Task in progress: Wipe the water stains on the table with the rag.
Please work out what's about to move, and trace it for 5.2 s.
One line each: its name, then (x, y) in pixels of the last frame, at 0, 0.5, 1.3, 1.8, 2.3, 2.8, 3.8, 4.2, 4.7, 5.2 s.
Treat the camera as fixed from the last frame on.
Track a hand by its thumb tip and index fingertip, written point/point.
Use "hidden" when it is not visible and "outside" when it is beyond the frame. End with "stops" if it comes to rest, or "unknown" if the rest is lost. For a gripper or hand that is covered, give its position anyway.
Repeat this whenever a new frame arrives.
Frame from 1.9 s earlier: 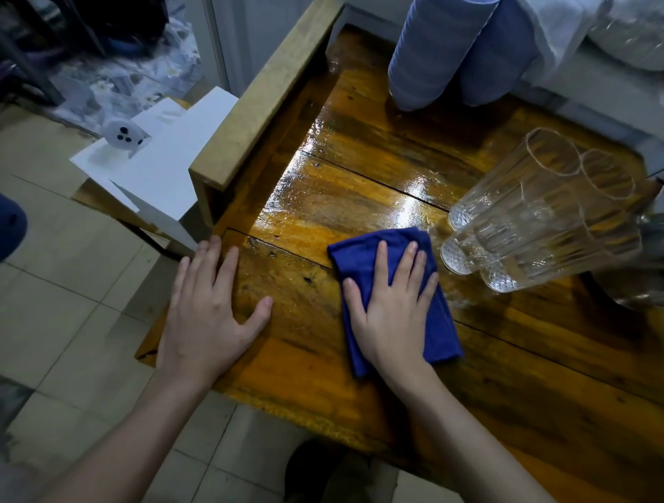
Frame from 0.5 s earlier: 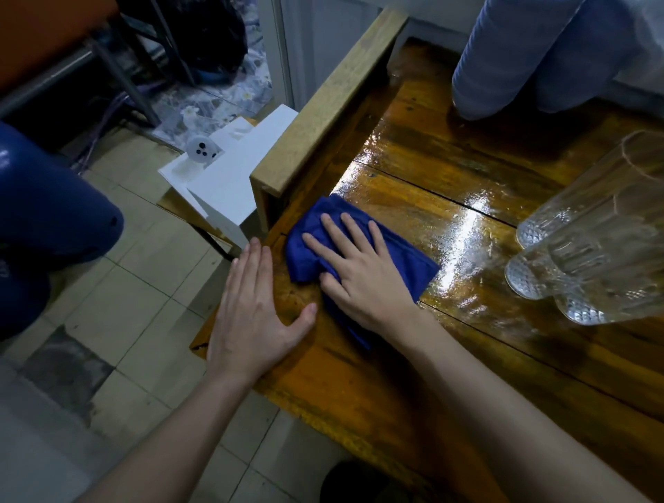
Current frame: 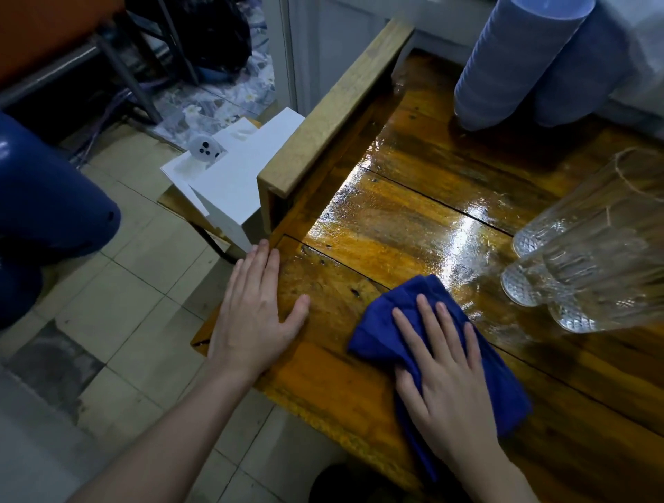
blue rag: (440, 368) (408, 233) (348, 257) (460, 354) (432, 255) (399, 260) (395, 325) (342, 347) outside (580, 450)
left hand: (307, 291)/(277, 245) (292, 282)/(274, 244) (274, 283)/(271, 251) (279, 282)/(274, 251) (278, 283)/(272, 251) (278, 283)/(274, 248) (259, 276)/(260, 250) (267, 279)/(270, 254) (340, 327)/(330, 276) (434, 369)/(431, 315)
right hand: (397, 359)/(402, 306) (373, 222)/(386, 190) (310, 259)/(310, 223) (416, 334)/(430, 290) (391, 237)/(418, 206) (357, 259)/(362, 221) (341, 313)/(353, 266) (295, 367)/(291, 314) (549, 502)/(547, 433) (529, 415)/(553, 369)

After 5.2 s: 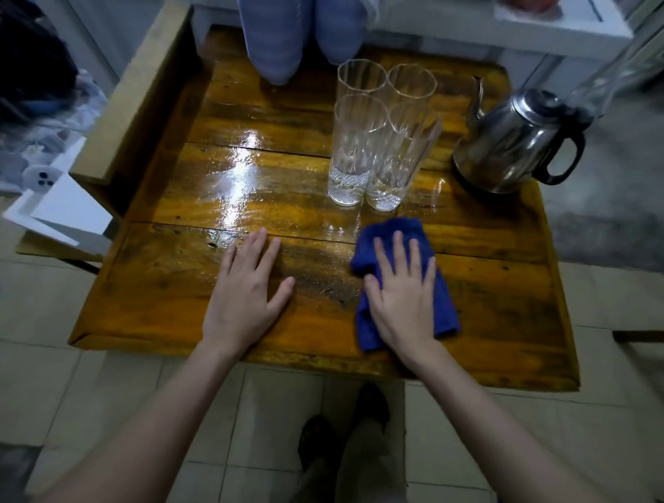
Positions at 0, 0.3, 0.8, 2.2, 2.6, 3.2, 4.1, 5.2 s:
blue rag: (402, 283) (326, 318) (472, 335) (474, 342) (521, 298) (337, 313) (248, 290) (209, 186)
left hand: (288, 274)/(275, 236) (266, 268)/(270, 236) (331, 266)/(314, 235) (353, 271)/(335, 232) (330, 276)/(316, 234) (222, 267)/(212, 236) (152, 272)/(154, 236) (144, 267)/(146, 235)
right hand: (363, 276)/(375, 239) (293, 324)/(291, 280) (441, 327)/(454, 287) (462, 346)/(448, 301) (486, 281)/(501, 253) (309, 328)/(298, 285) (224, 312)/(201, 278) (179, 187)/(179, 157)

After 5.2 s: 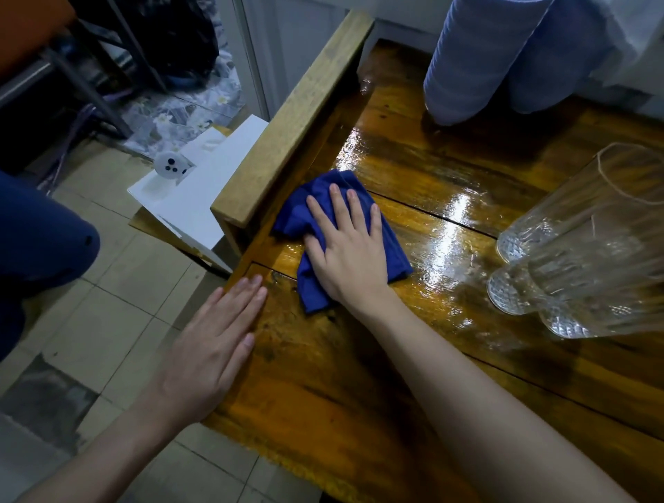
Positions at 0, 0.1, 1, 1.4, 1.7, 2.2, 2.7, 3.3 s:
blue rag: (340, 239) (346, 236) (424, 284) (349, 377) (385, 431) (533, 462) outside outside
left hand: (255, 332)/(265, 288) (255, 332)/(265, 288) (255, 335)/(265, 289) (257, 337)/(265, 289) (258, 339)/(259, 291) (440, 411)/(438, 354) (525, 444)/(511, 380) (523, 441)/(506, 377)
right hand: (310, 234)/(316, 196) (319, 229)/(326, 192) (393, 273)/(411, 235) (308, 378)/(323, 324) (346, 428)/(361, 369) (500, 442)/(519, 388) (658, 500)/outside outside

